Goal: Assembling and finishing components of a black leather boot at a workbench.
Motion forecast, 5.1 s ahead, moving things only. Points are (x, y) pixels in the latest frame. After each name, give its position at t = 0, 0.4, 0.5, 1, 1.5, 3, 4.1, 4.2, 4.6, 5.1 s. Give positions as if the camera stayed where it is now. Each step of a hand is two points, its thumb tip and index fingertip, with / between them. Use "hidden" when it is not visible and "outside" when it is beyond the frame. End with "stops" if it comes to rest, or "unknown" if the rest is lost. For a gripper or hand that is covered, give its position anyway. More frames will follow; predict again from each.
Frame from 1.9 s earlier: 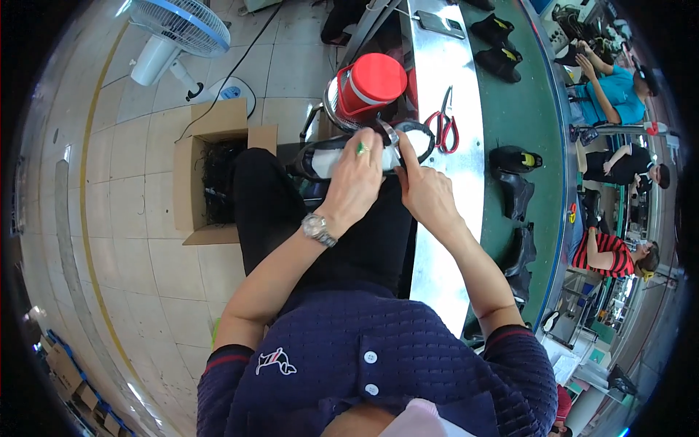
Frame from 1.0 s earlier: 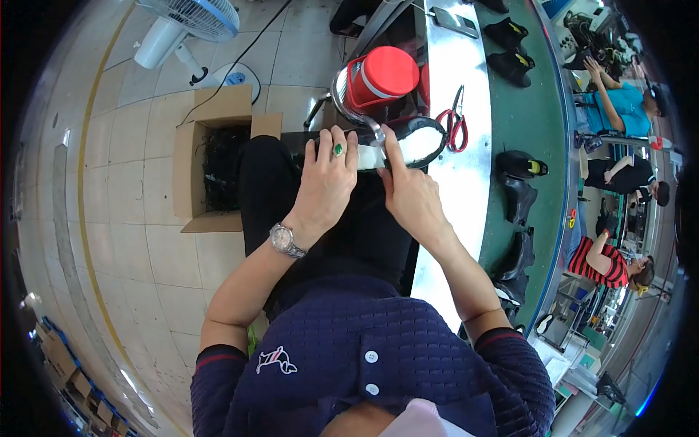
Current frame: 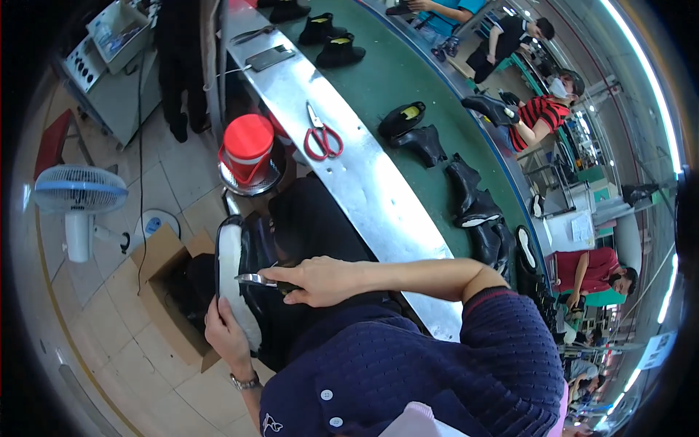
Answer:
black leather boot with white insole: (240, 282) (259, 284) (261, 281) (270, 278) (266, 284) (267, 276) (259, 278) (263, 273) (266, 284) (267, 274)
green-handled lasting pliers: (268, 282) (260, 304) (266, 299) (285, 293) (230, 271) (254, 309) (272, 351) (269, 319) (240, 247) (329, 277)
left hand: (222, 302)/(218, 298) (254, 312)/(253, 309) (259, 309)/(250, 300) (255, 278)/(243, 258) (261, 286)/(240, 259) (273, 300)/(245, 277) (298, 324)/(251, 291) (298, 326)/(259, 293) (273, 281)/(250, 259) (288, 321)/(240, 259)
right hand: (287, 301)/(261, 271) (294, 303)/(251, 295) (299, 303)/(259, 295) (314, 296)/(278, 285) (259, 265)/(215, 252) (291, 296)/(245, 297) (305, 318)/(259, 339) (301, 308)/(256, 320) (266, 245)/(229, 229) (331, 289)/(326, 282)

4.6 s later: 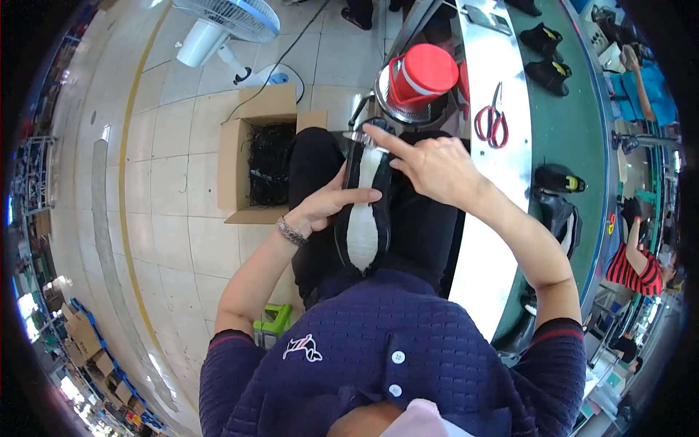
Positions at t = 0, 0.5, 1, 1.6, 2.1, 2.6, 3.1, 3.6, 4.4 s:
black leather boot with white insole: (366, 197) (374, 191) (386, 218) (382, 222) (379, 220) (354, 186) (376, 174) (552, 147) (572, 139)
green-handled lasting pliers: (382, 147) (431, 240) (429, 259) (424, 260) (444, 264) (461, 195) (499, 219) stops
black leather boot on yellow last: (559, 179) (559, 179) (559, 179) (559, 179) (559, 179) (559, 179) (559, 179) (559, 179) (571, 194)
left hand: (376, 199)/(366, 163) (361, 246)/(358, 156) (404, 197)/(394, 186) (398, 197)/(389, 193) (394, 197)/(388, 183) (349, 160)/(359, 161) (325, 110)/(390, 126) (363, 137)/(393, 143) (441, 161)/(449, 164)
right hand: (399, 165)/(378, 124) (421, 250)/(420, 241) (418, 250)/(424, 283) (401, 262)/(428, 288) (406, 252)/(437, 282) (451, 200)/(455, 206) (439, 239)/(446, 183) (576, 181)/(579, 178) (582, 194)/(580, 201)

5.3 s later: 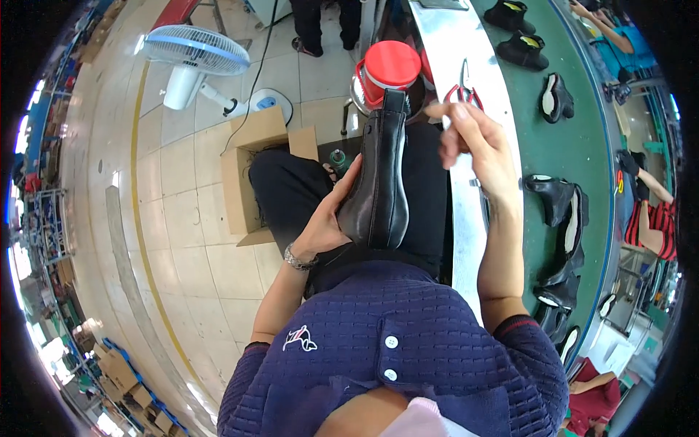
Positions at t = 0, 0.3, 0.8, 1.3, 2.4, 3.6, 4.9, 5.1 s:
green-handled lasting pliers: (484, 202) (484, 202) (484, 202) (484, 202) (484, 202) (487, 187) (397, 160) (396, 160)
black leather boot on yellow last: (379, 175) (334, 168) (319, 188) (378, 200) (374, 192) (311, 164) (354, 198) (361, 190)
left hand: (371, 234)/(357, 160) (345, 237)/(315, 160) (325, 240)/(313, 200) (364, 258)/(363, 194) (393, 232)/(359, 185) (305, 203)/(299, 181) (355, 174)/(326, 144) (358, 172)/(330, 139)
right hand: (454, 111)/(430, 119) (469, 183)/(471, 174) (453, 190)/(461, 170) (371, 171)/(380, 161) (385, 166)/(377, 153) (479, 195)/(496, 180) (404, 178)/(407, 141) (402, 173)/(408, 138)

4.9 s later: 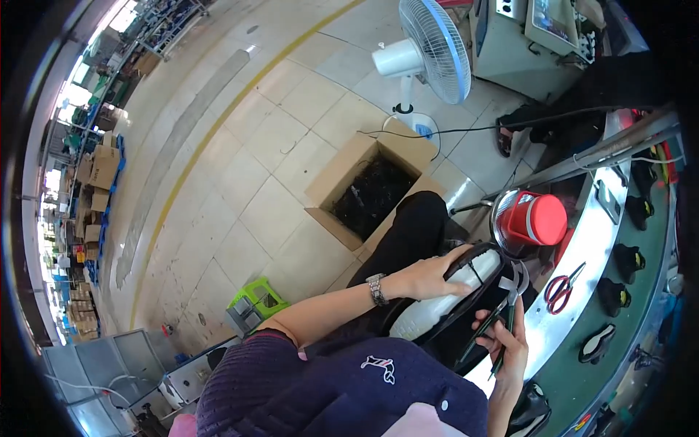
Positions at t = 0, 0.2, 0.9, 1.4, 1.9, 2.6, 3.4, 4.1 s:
green-handled lasting pliers: (505, 308) (505, 309) (497, 314) (501, 306) (495, 291) (499, 289) (544, 252) (526, 255)
black leather boot on yellow last: (448, 295) (458, 295) (444, 289) (453, 289) (455, 289) stops
left hand: (472, 288)/(470, 241) (477, 290)/(476, 241) (465, 283)/(464, 239) (471, 280)/(468, 236) (479, 248)/(485, 238) (477, 239)/(485, 235) (473, 244)/(486, 240) (472, 244)/(483, 237)
right hand: (498, 324)/(514, 295) (501, 321)/(517, 294) (487, 325)/(506, 293) (492, 321)/(510, 288) (483, 299)/(498, 273) (486, 298)/(498, 271) (512, 276)/(540, 244) (491, 275)/(520, 240)

